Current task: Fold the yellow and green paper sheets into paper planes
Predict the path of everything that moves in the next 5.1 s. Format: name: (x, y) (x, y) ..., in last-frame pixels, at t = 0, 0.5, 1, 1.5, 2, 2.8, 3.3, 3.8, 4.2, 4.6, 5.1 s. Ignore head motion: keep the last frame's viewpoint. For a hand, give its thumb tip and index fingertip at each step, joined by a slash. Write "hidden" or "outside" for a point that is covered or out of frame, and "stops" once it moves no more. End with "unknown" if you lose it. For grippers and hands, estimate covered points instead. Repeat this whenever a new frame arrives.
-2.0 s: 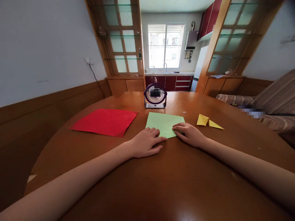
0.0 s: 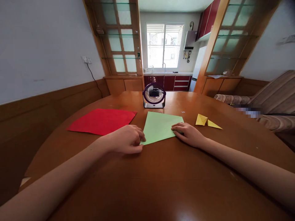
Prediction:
green paper sheet: (161, 126) (161, 125) (160, 129) (157, 135) (159, 139) (161, 146) (162, 149) (161, 150) (160, 150) (159, 153) (159, 153)
left hand: (142, 146)/(131, 153) (147, 138)/(153, 132) (148, 140)/(149, 140) (146, 134)/(148, 126) (150, 138)/(144, 140) (149, 137)/(147, 137) (150, 140)/(154, 134) (150, 137)/(151, 131) (149, 137)/(151, 127) (150, 138)/(155, 125) (150, 138)/(153, 130)
right hand: (175, 132)/(170, 132) (178, 124)/(176, 114) (181, 122)/(176, 130) (174, 138)/(169, 136) (167, 133)/(164, 127) (170, 128)/(170, 127) (169, 126)/(169, 124) (173, 130)/(171, 124) (176, 133)/(170, 131) (177, 143)/(167, 139) (176, 142)/(166, 141)

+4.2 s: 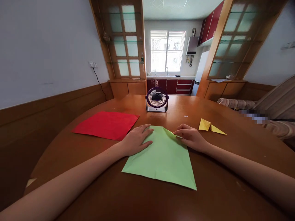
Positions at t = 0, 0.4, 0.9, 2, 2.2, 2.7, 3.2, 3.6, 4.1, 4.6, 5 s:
left hand: (152, 141)/(154, 131) (152, 142)/(158, 129) (152, 142)/(155, 135) (153, 144)/(158, 135) (153, 145)/(157, 136) (153, 145)/(160, 137) unknown
right hand: (179, 138)/(173, 136) (180, 148)/(170, 144) (179, 147)/(169, 146) (181, 159)/(171, 156) (180, 159)/(172, 157) (174, 156)/(163, 143) (174, 158)/(162, 144) (176, 159)/(162, 149) stops

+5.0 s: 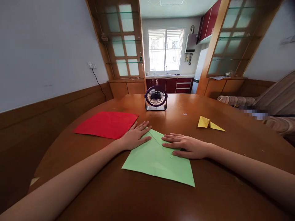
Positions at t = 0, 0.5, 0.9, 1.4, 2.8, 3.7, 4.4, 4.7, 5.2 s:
right hand: (175, 156)/(162, 146) (175, 156)/(162, 146) (175, 156)/(163, 148) (177, 152)/(168, 150) (179, 151)/(175, 152) stops

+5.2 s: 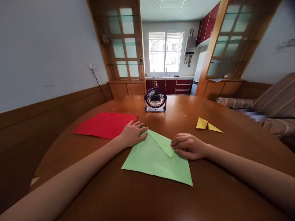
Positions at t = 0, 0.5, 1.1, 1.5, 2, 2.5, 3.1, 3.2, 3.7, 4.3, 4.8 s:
green paper sheet: (159, 157) (158, 156) (163, 150) (162, 151) (163, 150) (169, 143) (166, 134) (165, 132) stops
left hand: (147, 134)/(148, 129) (143, 130)/(142, 124) (151, 139)/(156, 136) (152, 141)/(157, 134) (154, 139)/(154, 132) (151, 137)/(150, 137) (155, 148)/(160, 142) (154, 145)/(159, 142) (154, 142)/(158, 141) (157, 145)/(157, 147) (158, 142)/(152, 147)
right hand: (177, 152)/(174, 153) (177, 155)/(167, 146) (175, 133)/(173, 130) (176, 134)/(172, 126) (172, 144)/(168, 140) (167, 135)/(161, 129) (170, 134)/(163, 133) (175, 134)/(167, 135) (183, 155)/(170, 139) (183, 137)/(185, 145) (180, 129)/(184, 136)

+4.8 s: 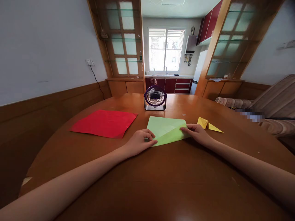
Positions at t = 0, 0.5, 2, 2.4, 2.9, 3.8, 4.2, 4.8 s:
left hand: (158, 141)/(152, 146) (157, 142)/(149, 145) (154, 145)/(167, 143) (155, 145)/(168, 143) (165, 140)/(167, 144) (162, 142)/(175, 142) stops
right hand: (181, 128)/(185, 135) (177, 129)/(178, 128) (177, 130)/(176, 131) (177, 135)/(173, 136) stops

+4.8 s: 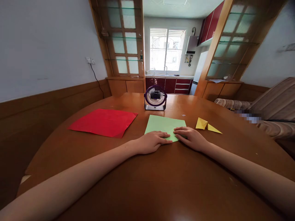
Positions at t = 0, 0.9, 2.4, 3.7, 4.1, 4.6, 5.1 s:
left hand: (161, 142)/(173, 144) (149, 146)/(161, 148) (143, 151)/(153, 143) (162, 158)/(169, 144) (167, 159)/(171, 144) (175, 156)/(173, 143) (175, 155)/(174, 144)
right hand: (177, 136)/(172, 135) (177, 136)/(172, 136) (177, 137)/(172, 136) (177, 136)/(172, 135) (180, 130)/(178, 127) (178, 131)/(176, 132) (178, 131)/(176, 132)

